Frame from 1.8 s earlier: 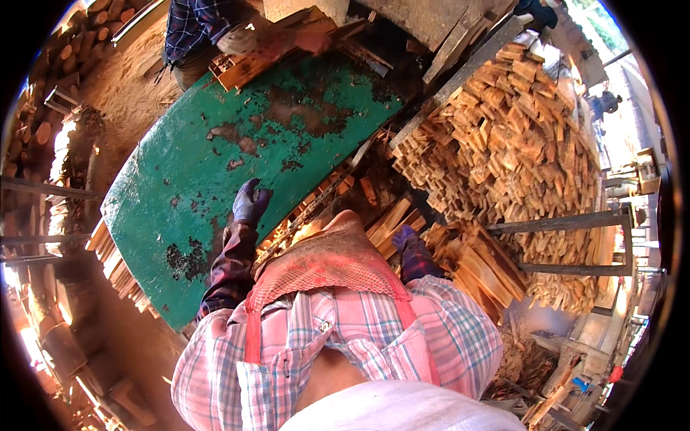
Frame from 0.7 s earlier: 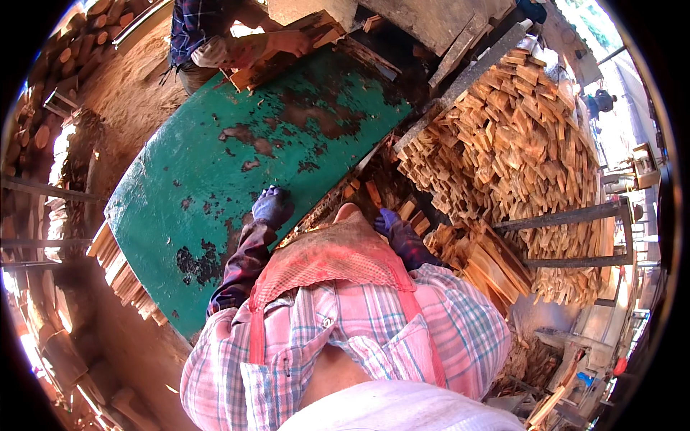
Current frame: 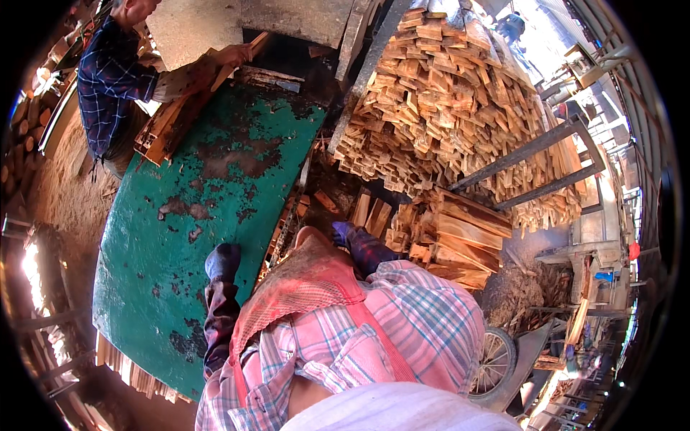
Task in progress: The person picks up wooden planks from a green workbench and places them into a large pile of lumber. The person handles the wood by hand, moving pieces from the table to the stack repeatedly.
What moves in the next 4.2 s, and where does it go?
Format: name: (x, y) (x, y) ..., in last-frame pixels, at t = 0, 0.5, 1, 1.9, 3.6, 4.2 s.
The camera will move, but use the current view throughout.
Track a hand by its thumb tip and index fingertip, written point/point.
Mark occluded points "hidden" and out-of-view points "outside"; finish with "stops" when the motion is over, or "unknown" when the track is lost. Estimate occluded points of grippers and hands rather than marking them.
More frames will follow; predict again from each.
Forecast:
left hand: (236, 247)/(231, 251) (233, 216)/(229, 227) (257, 126)/(258, 129) (225, 119)/(219, 124) (279, 230)/(278, 224) (237, 251)/(232, 254)
right hand: (332, 221)/(331, 226) (329, 151)/(323, 153) (292, 130)/(297, 112) (289, 133)/(293, 117) (296, 209)/(293, 201) (267, 236)/(263, 218)

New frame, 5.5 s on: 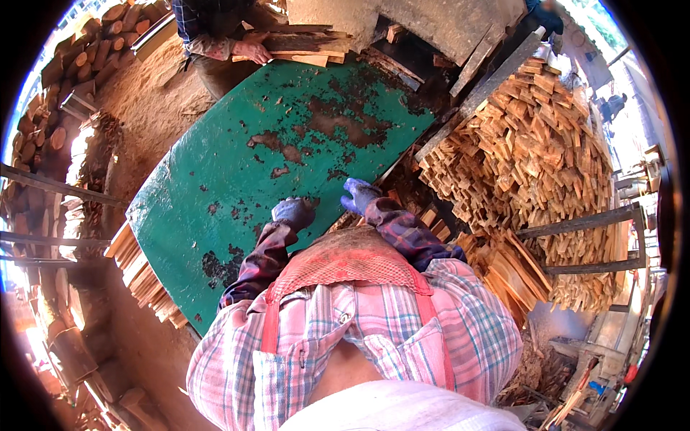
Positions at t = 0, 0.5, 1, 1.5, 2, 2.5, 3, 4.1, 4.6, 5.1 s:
light tan plank: (395, 32) (395, 32) (395, 32) (395, 32) (394, 29) (391, 33) (363, 62) (389, 167) (455, 230) (537, 279)
left hand: (315, 203)/(307, 205) (316, 202)/(306, 205) (319, 202)/(303, 209) (339, 146)/(331, 150) (356, 59)/(354, 57) (359, 69)/(357, 55) (325, 123)/(324, 130) (381, 194)/(384, 203) (414, 222)/(415, 228) (368, 188)/(370, 191)
right hand: (343, 201)/(348, 185) (344, 201)/(348, 186) (343, 201)/(347, 186) (367, 166)/(364, 164) (399, 137)/(393, 143) (399, 139)/(393, 146) (357, 121)/(353, 124) (377, 210)/(383, 196) (447, 261)/(431, 250) (512, 231)/(505, 228)

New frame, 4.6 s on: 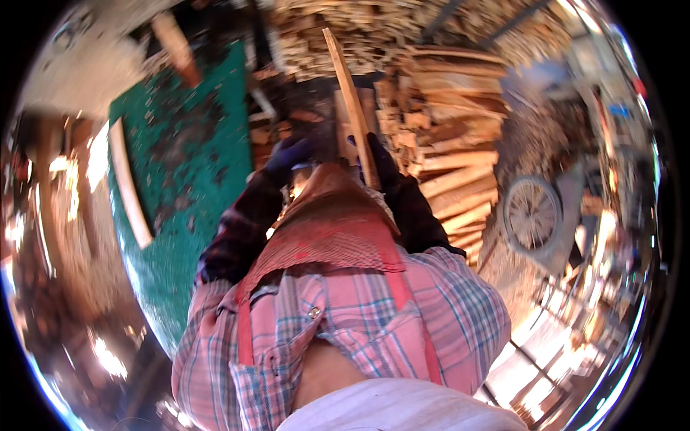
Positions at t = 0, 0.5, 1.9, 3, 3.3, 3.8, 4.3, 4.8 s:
light tan plank: (351, 106) (481, 71) hidden (471, 72) stops
wide golden plank: hidden hidden (133, 42) (140, 32) (139, 34) (149, 109) (232, 127) (473, 132)
left hand: (308, 141)/(317, 141) (253, 154)/(259, 152) (231, 205)/(234, 201) (151, 59)/(150, 66) (149, 66)/(148, 74) (172, 170)/(182, 170) (279, 175)/(291, 177) (292, 157)/(296, 155)
right hand: (374, 135)/(354, 139) (411, 50)/(403, 52) (197, 174)/(199, 174) (219, 87)/(213, 70) (220, 87)/(214, 69) (219, 84)/(214, 69) (255, 137)/(258, 122) (473, 130)/(480, 136)

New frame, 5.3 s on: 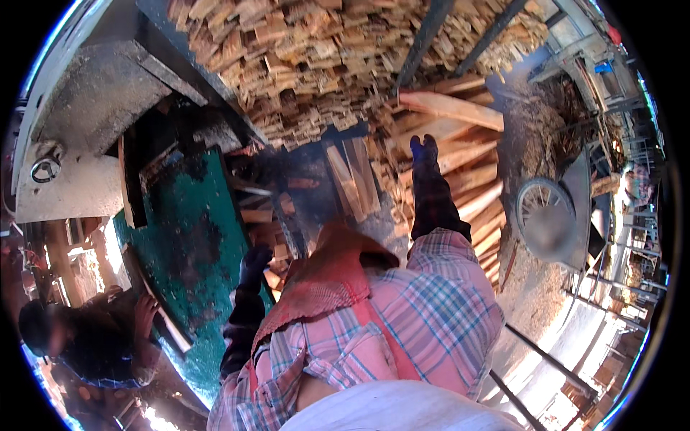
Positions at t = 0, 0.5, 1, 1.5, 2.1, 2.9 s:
orange plank with bark edge: (132, 181) (132, 181) (132, 181) (132, 181) (132, 181) (164, 278)
left hand: (265, 253)/(267, 248) (274, 242)/(275, 240) (266, 244)/(266, 240) (243, 306)/(242, 301) (212, 284)/(210, 279) (173, 326)/(178, 335)
right hand: (412, 139)/(424, 137) (408, 122)/(420, 99) (378, 137)/(390, 123) (289, 246)/(285, 247) (274, 228)/(271, 225) (226, 173)/(222, 168)

